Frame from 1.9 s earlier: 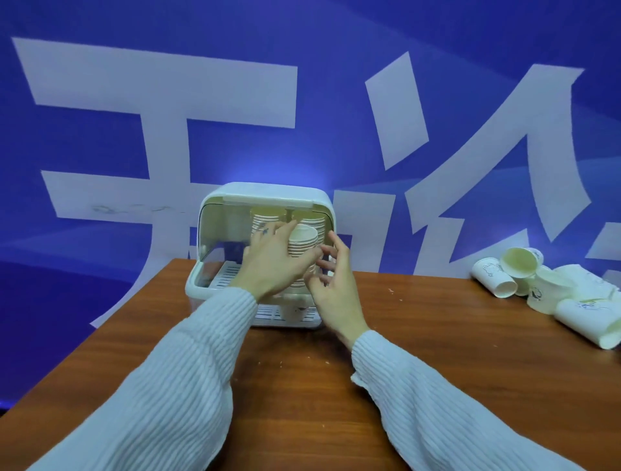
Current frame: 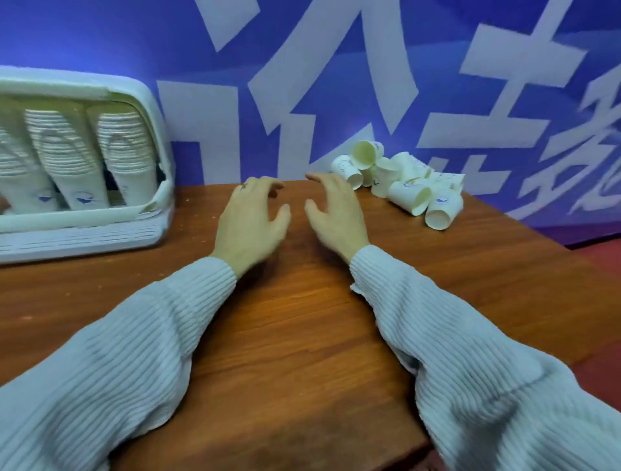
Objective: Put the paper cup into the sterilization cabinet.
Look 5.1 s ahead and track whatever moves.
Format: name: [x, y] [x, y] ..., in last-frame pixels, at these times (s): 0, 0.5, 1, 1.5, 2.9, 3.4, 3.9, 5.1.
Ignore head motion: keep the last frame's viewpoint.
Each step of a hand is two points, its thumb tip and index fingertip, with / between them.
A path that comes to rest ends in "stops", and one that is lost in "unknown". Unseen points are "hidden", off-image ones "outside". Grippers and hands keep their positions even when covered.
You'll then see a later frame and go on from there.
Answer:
paper cup with blue logo: [443, 209] [450, 197] [383, 218] [333, 204] [36, 125] [142, 197] [133, 193] [133, 193]
white printed paper cup: [409, 197] [409, 197] [409, 197] [354, 191] [122, 207] hidden hidden hidden
paper cup with percent sign: [366, 153] [366, 153] [366, 153] [366, 153] [366, 153] [366, 153] [366, 153] [299, 207]
left hand: [285, 205]/[280, 187] [410, 239]/[408, 219] [380, 203]/[343, 187] [346, 203]/[315, 186] [69, 137]/[8, 96] [167, 192]/[120, 178] [325, 214]/[313, 185] [315, 220]/[286, 161]
right hand: [310, 201]/[309, 177] [435, 196]/[469, 189] [407, 187]/[395, 193] [361, 198]/[355, 199] [137, 166]/[136, 158] [212, 186]/[208, 177] [346, 191]/[347, 180] [313, 172]/[304, 196]

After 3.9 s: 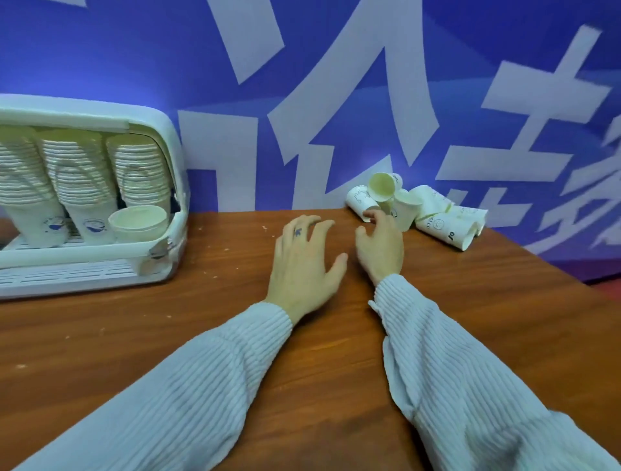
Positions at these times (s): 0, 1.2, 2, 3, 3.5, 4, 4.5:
paper cup with percent sign: [384, 186] [312, 242] [322, 245] outside [138, 207] [121, 221] hidden
white printed paper cup: [362, 202] [362, 202] [362, 202] [362, 202] [362, 202] [282, 242] [381, 277]
paper cup with black print: [405, 209] [405, 209] [399, 199] [134, 219] hidden hidden hidden
left hand: [343, 255]/[330, 223] [330, 259]/[303, 198] [339, 249]/[308, 196] [46, 188]/outside [166, 202]/[128, 185] [301, 251]/[248, 193] [423, 295]/[382, 225]
right hand: [363, 227]/[364, 214] [331, 210]/[320, 234] [395, 209]/[392, 205] [138, 217]/[126, 217] [209, 216]/[202, 199] [283, 229]/[278, 225] [464, 242]/[457, 236]

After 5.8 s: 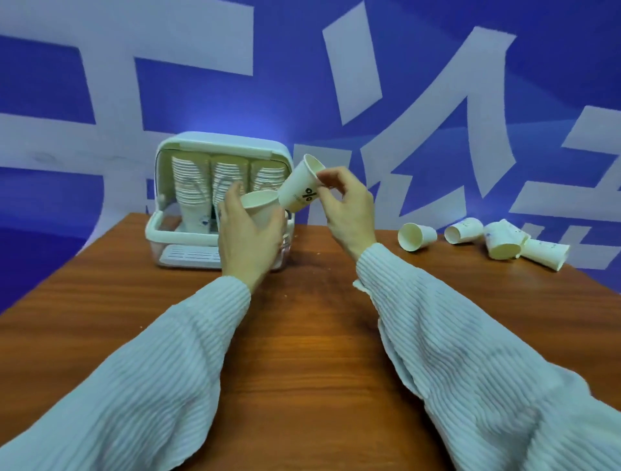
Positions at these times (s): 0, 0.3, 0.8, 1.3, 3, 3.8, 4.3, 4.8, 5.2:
white printed paper cup: [260, 211] [220, 202] [237, 173] [266, 200] hidden [273, 214] hidden hidden hidden
paper cup with percent sign: [302, 185] [260, 199] [260, 220] hidden hidden hidden hidden hidden hidden
white printed paper cup: [417, 236] [417, 236] [417, 236] [417, 236] [447, 255] [380, 223] [208, 193] [232, 166] [267, 202]
paper cup with blue logo: [503, 240] [503, 240] [503, 240] [503, 240] [503, 237] [424, 213] [266, 185] [261, 213] hidden
left hand: [279, 206]/[236, 179] [241, 198]/[197, 174] [253, 173]/[225, 149] [278, 198]/[274, 195] [435, 278]/[425, 249] [393, 236]/[362, 212] [234, 197]/[188, 183] [254, 179]/[214, 139] [276, 196]/[259, 188]
right hand: [323, 188]/[317, 179] [274, 197]/[260, 191] [270, 227]/[255, 214] [267, 232]/[271, 219] [489, 243]/[483, 243] [436, 222]/[424, 214] [290, 188]/[270, 175] [273, 226]/[259, 211] [282, 224]/[275, 216]

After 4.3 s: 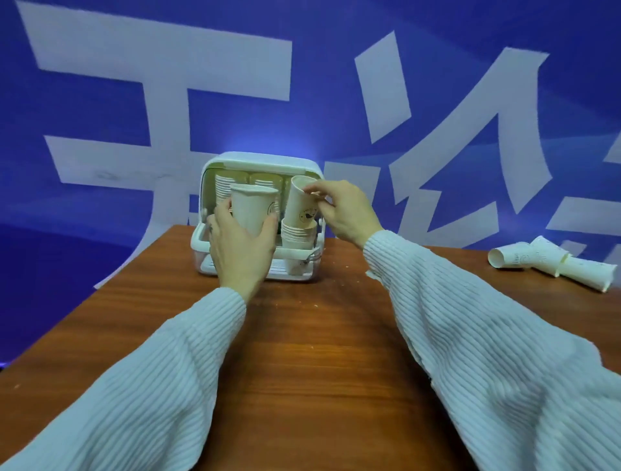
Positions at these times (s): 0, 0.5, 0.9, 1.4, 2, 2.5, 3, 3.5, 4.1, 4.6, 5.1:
white printed paper cup: [252, 208] [273, 184] [301, 216] [295, 219] [295, 219] [295, 219] [295, 219] [295, 219] [295, 219] [295, 219] hidden
paper cup with blue logo: [302, 201] [294, 226] hidden hidden hidden hidden hidden hidden hidden hidden hidden
HELLO smiley paper cup: [509, 256] [509, 256] [509, 256] [509, 256] [509, 256] [505, 253] [458, 272] [471, 274] [465, 263] [389, 225] [249, 193]
HELLO smiley paper cup: [548, 259] [548, 259] [548, 259] [548, 259] [548, 259] [548, 259] [548, 259] [540, 255] [505, 255] [421, 215] [303, 188]
left hand: [274, 212]/[233, 199] [291, 195]/[256, 160] [310, 211]/[293, 203] [343, 218]/[336, 205] [501, 278]/[497, 259] [494, 281]/[489, 262] [469, 285]/[448, 250] [482, 284]/[461, 248] [482, 270]/[446, 235] [403, 234]/[370, 198] [268, 192]/[232, 166]
right hand: [324, 203]/[306, 192] [306, 239]/[294, 224] [315, 238]/[309, 229] [362, 238]/[359, 238] [506, 265]/[511, 250] [525, 251]/[537, 245] [472, 252]/[470, 253] [531, 260]/[531, 258] [515, 268]/[505, 259] [437, 228]/[425, 219] [331, 191]/[324, 179]

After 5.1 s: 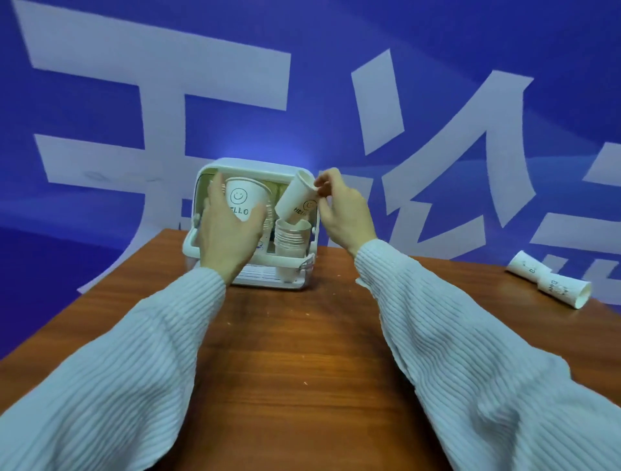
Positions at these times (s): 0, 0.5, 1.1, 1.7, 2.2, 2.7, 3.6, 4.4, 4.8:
HELLO smiley paper cup: [244, 201] [262, 190] [298, 230] [296, 225] [296, 225] [296, 225] [296, 225] [296, 225] hidden
HELLO smiley paper cup: [298, 197] [286, 236] hidden hidden hidden hidden hidden hidden hidden
paper cup with deer drawing: [565, 289] [565, 289] [565, 289] [565, 289] [564, 285] [540, 281] [484, 293] [433, 247] [340, 210]
paper cup with deer drawing: [528, 267] [528, 267] [528, 267] [528, 267] [528, 267] [528, 267] hidden [483, 250] [393, 215]
left hand: [264, 200]/[228, 173] [278, 196]/[247, 173] [299, 221]/[297, 220] [431, 262]/[417, 236] [520, 299]/[500, 278] [517, 305]/[497, 273] [500, 298]/[472, 255] [458, 256]/[422, 222] [362, 218]/[324, 185]
right hand: [325, 201]/[318, 189] [301, 233]/[287, 229] [324, 237]/[318, 232] [429, 267]/[422, 253] [561, 296]/[573, 285] [555, 278]/[548, 279] [511, 267]/[510, 263] [487, 251]/[485, 249] [399, 215]/[397, 213]

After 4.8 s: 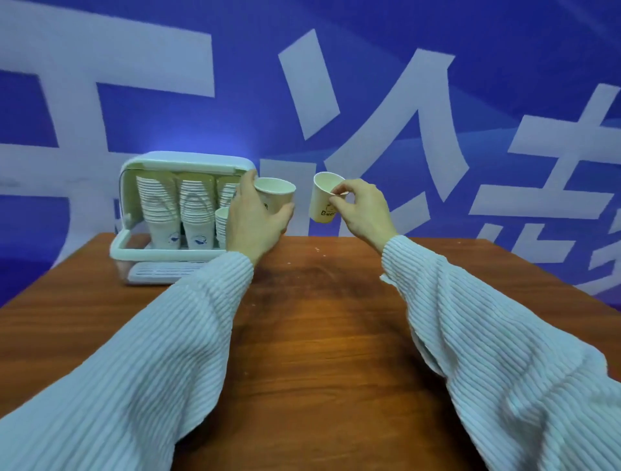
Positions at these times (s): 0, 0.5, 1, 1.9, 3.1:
paper cup with deer drawing: [273, 196] [155, 178] [203, 170] [190, 206] [179, 205]
paper cup with deer drawing: [326, 197] [227, 190] [227, 215] hidden hidden
short stack of paper cups: [224, 229] [224, 229] [224, 229] [192, 223] [180, 225]
clear sterilization cabinet lid: [187, 166] [187, 166] [187, 166] [187, 166] [187, 208]
left hand: [293, 202]/[253, 172] [185, 184]/[125, 145] [221, 174]/[186, 142] [208, 223]/[173, 193] [196, 255]/[171, 222]
right hand: [333, 196]/[332, 195] [243, 180]/[238, 180] [236, 225]/[227, 220] [218, 241]/[224, 212] [221, 246]/[219, 238]

